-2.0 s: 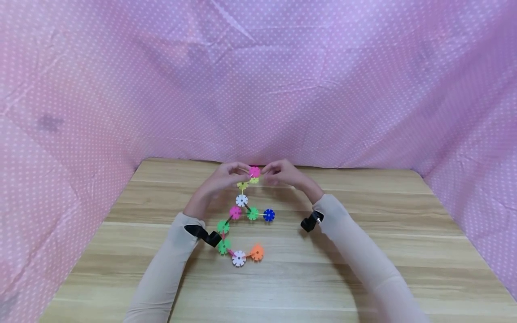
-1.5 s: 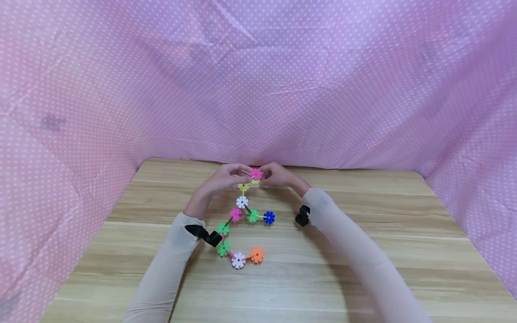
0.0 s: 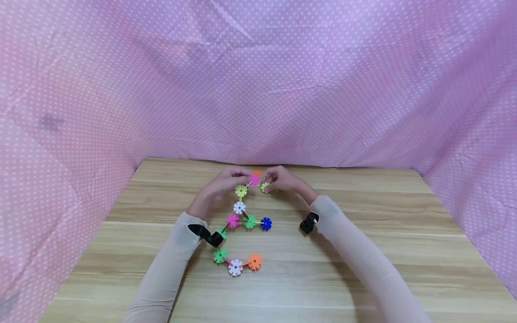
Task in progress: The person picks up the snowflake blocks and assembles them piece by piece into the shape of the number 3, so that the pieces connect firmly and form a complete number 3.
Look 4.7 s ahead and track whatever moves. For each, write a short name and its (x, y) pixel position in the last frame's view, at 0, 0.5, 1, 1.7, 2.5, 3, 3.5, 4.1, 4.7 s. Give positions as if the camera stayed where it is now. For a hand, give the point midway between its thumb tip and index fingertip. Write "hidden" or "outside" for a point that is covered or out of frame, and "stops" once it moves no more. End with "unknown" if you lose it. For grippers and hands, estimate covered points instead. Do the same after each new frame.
yellow snowflake block: (265, 187) (267, 179) (264, 179) (261, 178) (261, 178) (262, 178) (260, 177) (254, 174) (251, 173)
left hand: (249, 180) (250, 179) (250, 177) (251, 177) (253, 177) (253, 176) (249, 175) (244, 175) (240, 173)
right hand: (262, 188) (263, 178) (262, 179) (260, 180) (261, 180) (260, 180) (258, 179) (259, 178) (255, 175)

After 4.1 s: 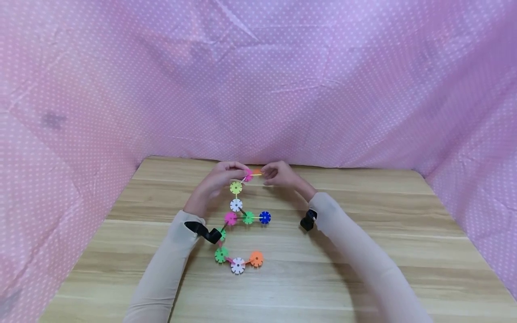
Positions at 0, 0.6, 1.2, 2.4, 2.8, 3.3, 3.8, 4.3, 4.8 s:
orange snowflake block: (258, 173) (258, 173) (261, 178) (272, 179) stops
right hand: (261, 178) (256, 175) (258, 180) (270, 178) (271, 173) (269, 177) stops

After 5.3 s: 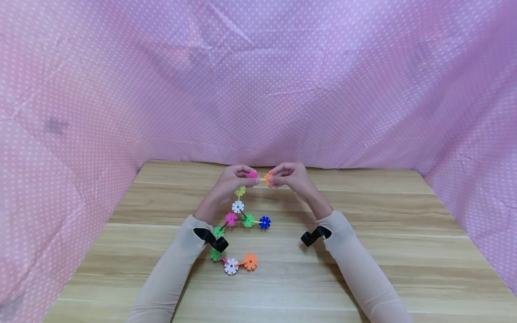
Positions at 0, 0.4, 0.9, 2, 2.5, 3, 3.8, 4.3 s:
multicolored snowflake block assembly: (231, 219) (232, 218) (234, 217) (234, 218) (237, 217) (239, 214) (245, 209) (247, 208)
yellow snowflake block: (261, 179) (261, 177) (262, 175) (261, 176) (264, 176) (266, 173) (274, 171) (288, 185)
orange snowflake block: (269, 179) (269, 178) (269, 176) (268, 176) (271, 176) (275, 173) (283, 172) (296, 188)
left hand: (255, 178) (255, 177) (255, 175) (255, 175) (258, 176) (247, 177) (239, 210) (243, 206)
right hand: (268, 177) (268, 176) (268, 174) (268, 174) (269, 173) (273, 170) (282, 169) (295, 189)

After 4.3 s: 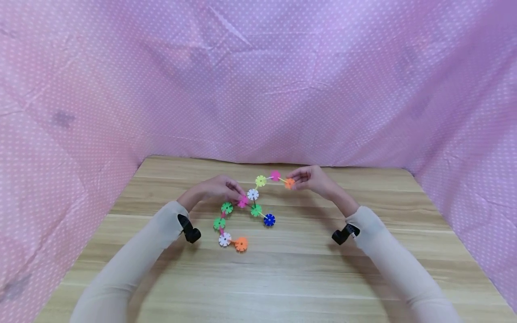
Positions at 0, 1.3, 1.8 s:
yellow snowflake block: (283, 180) (291, 204) (291, 204)
orange snowflake block: (290, 184) (294, 212) (295, 212)
left hand: (240, 200) (247, 198) (222, 201)
right hand: (289, 184) (295, 211) (294, 195)

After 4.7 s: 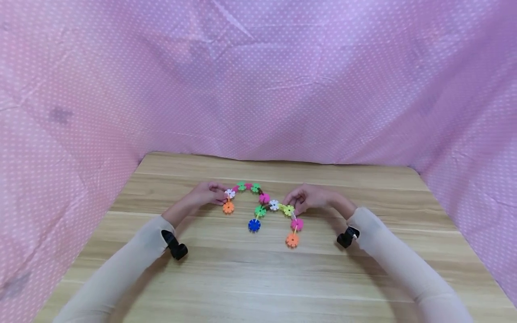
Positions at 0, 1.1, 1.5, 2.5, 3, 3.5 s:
multicolored snowflake block assembly: (265, 198) (278, 196) stops
yellow snowflake block: (295, 231) (284, 237) (283, 235) (273, 237) (267, 237) (263, 236)
orange snowflake block: (292, 240) (277, 244) (275, 241) (264, 240) (258, 239) (254, 238)
left hand: (225, 195) (246, 174) (241, 182) (247, 183) stops
right hand: (287, 213) (291, 220) (290, 220) (286, 223) (282, 226) (280, 227)

